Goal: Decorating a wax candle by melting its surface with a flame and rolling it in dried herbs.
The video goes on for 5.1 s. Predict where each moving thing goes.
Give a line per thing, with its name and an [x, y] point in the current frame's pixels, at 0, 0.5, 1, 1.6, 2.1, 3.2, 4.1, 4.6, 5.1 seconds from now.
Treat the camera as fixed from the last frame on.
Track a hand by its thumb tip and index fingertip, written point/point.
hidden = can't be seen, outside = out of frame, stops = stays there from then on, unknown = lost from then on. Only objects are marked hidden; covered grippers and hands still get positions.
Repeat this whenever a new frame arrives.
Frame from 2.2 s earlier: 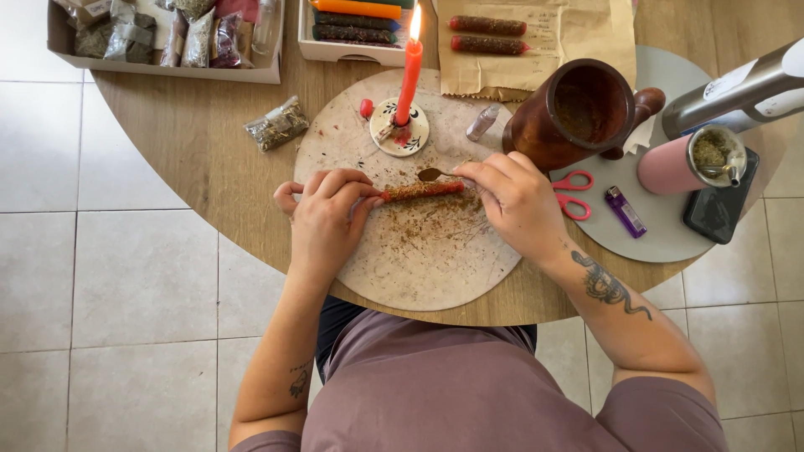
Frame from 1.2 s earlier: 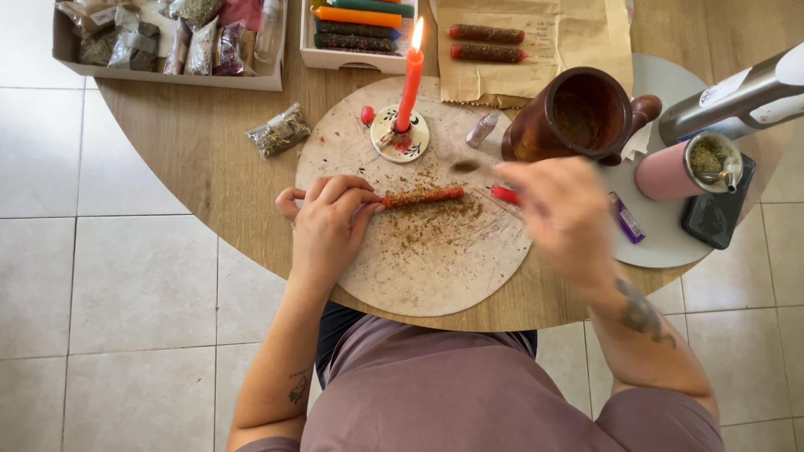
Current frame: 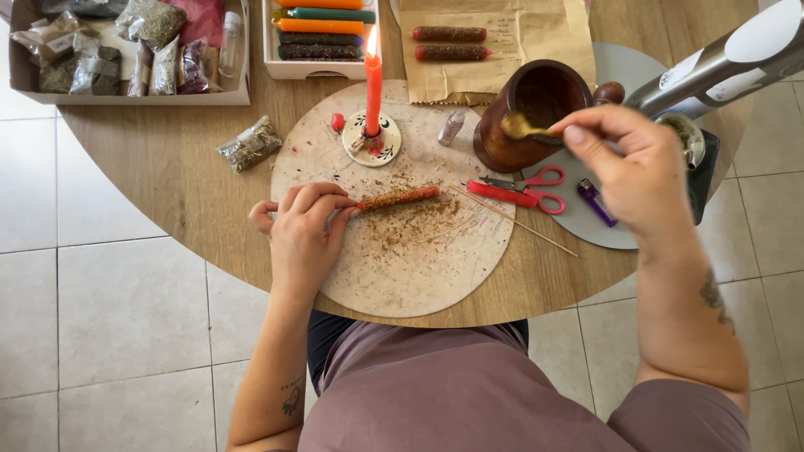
small gold spoon with white handle: [543, 131] [459, 182] [445, 184] [433, 186] [439, 192] [556, 97] [486, 171] [457, 182] [445, 186]
right hand: [567, 136]/[556, 129] [472, 179]/[460, 180] [465, 186]/[451, 185] [467, 187]/[439, 184] [474, 195]/[449, 191] [571, 87]/[564, 87] [501, 168]/[494, 167] [470, 181]/[460, 182] [478, 186]/[456, 185]

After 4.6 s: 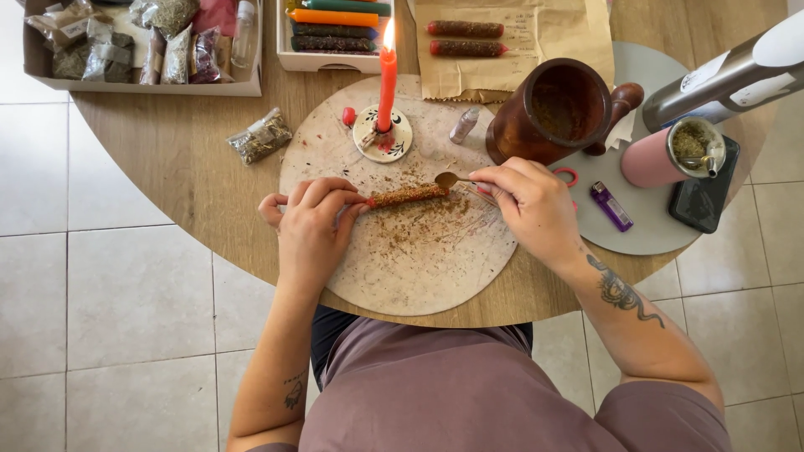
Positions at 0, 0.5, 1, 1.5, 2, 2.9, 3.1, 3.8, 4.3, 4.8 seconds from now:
small gold spoon with white handle: [469, 181] [457, 185] [457, 187] [438, 190] [585, 114] [587, 123] stops
right hand: [482, 180]/[472, 181] [490, 185]/[467, 183] [496, 190]/[474, 189] [471, 193]/[449, 189] [612, 115]/[609, 119] [448, 213]/[433, 187] [443, 225]/[430, 190] [426, 239]/[415, 194] [416, 243]/[402, 195] [404, 234]/[394, 190]

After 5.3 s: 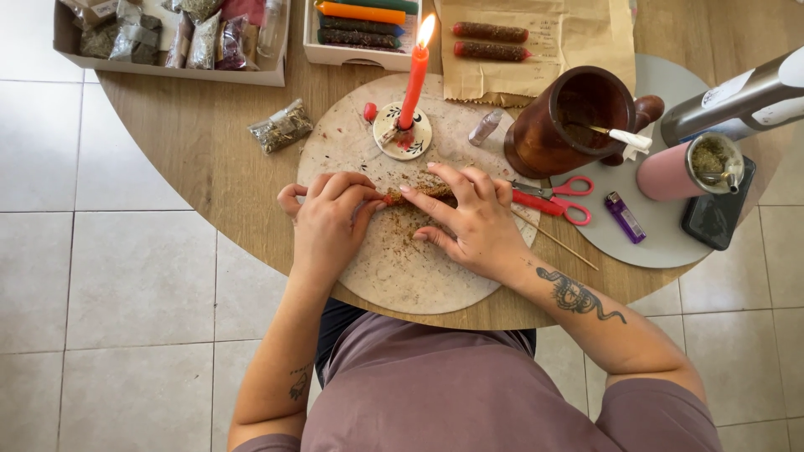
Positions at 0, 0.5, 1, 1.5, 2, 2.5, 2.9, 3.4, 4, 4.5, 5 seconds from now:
plain red candle: [533, 201] [533, 201] [533, 201] [533, 201] [543, 205] [573, 203] [505, 230] [359, 198] [478, 194] [604, 182] [601, 176]
pink-handled scissors: [553, 197] [553, 197] [553, 197] [553, 197] [553, 197] [553, 197] [553, 197] [553, 196] [532, 203] [536, 195] [525, 198]
left hand: [380, 199]/[375, 201] [379, 199]/[374, 201] [379, 198]/[375, 200] [381, 200]/[375, 202] [384, 198]/[378, 198] [390, 204]/[384, 191] [425, 217]/[446, 215] [326, 186]/[344, 171] [426, 188]/[432, 163] [498, 176]/[502, 159] [503, 178]/[505, 158]
right hand: [415, 236]/[406, 192] [409, 241]/[394, 197] [402, 239]/[391, 188] [446, 192]/[439, 184] [531, 204]/[535, 194] [541, 203]/[552, 192] [513, 235]/[510, 228] [585, 214]/[581, 194] [546, 218]/[538, 196] [523, 222]/[532, 183] [513, 221]/[516, 186]

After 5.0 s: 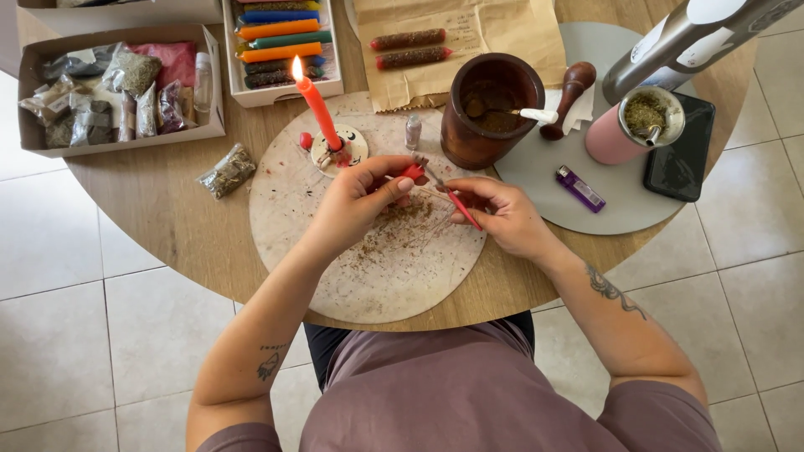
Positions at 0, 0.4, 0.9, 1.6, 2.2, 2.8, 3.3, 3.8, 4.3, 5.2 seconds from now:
plain red candle: [408, 175] [374, 179] [361, 167] [287, 93] [342, 130] [409, 196] [376, 190] stops
pink-handled scissors: [450, 193] [485, 187] [427, 191] stops
left hand: [414, 180]/[418, 161] [391, 187]/[389, 148] [352, 202]/[314, 151] [328, 238]/[310, 211] [329, 233]/[317, 213] [326, 227]/[320, 226] [321, 225]/[316, 226] stops
right hand: [443, 218]/[438, 184] [505, 202]/[492, 182] [373, 173]/[382, 146] [347, 85]/[350, 79] [374, 124]/[398, 110] [437, 189]/[437, 179] [430, 172]/[413, 172] [433, 169]/[415, 170] stops

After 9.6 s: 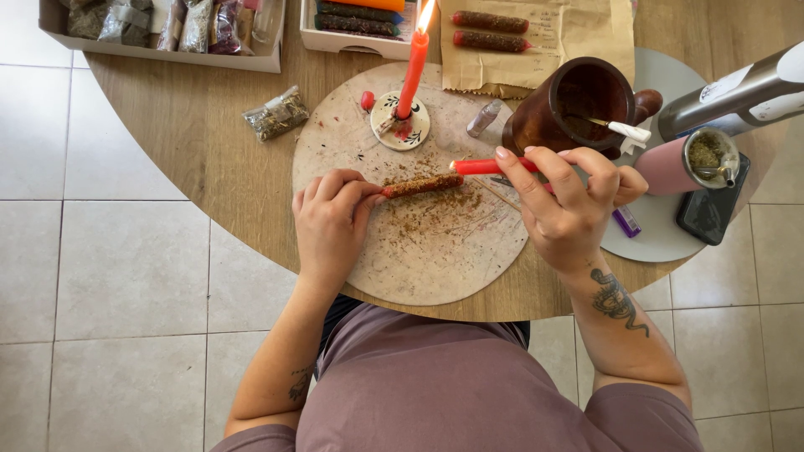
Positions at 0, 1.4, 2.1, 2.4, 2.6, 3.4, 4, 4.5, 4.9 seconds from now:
plain red candle: [492, 167] [485, 166] [482, 167] [481, 167] [481, 167] [476, 167] [473, 167] stops
right hand: [527, 159]/[500, 154] [523, 160]/[495, 156] [521, 160]/[492, 158] [516, 159]/[491, 157] [516, 158]/[491, 156] [515, 158]/[484, 157] [512, 157]/[482, 157] [516, 157]/[479, 155] [506, 156]/[475, 157]

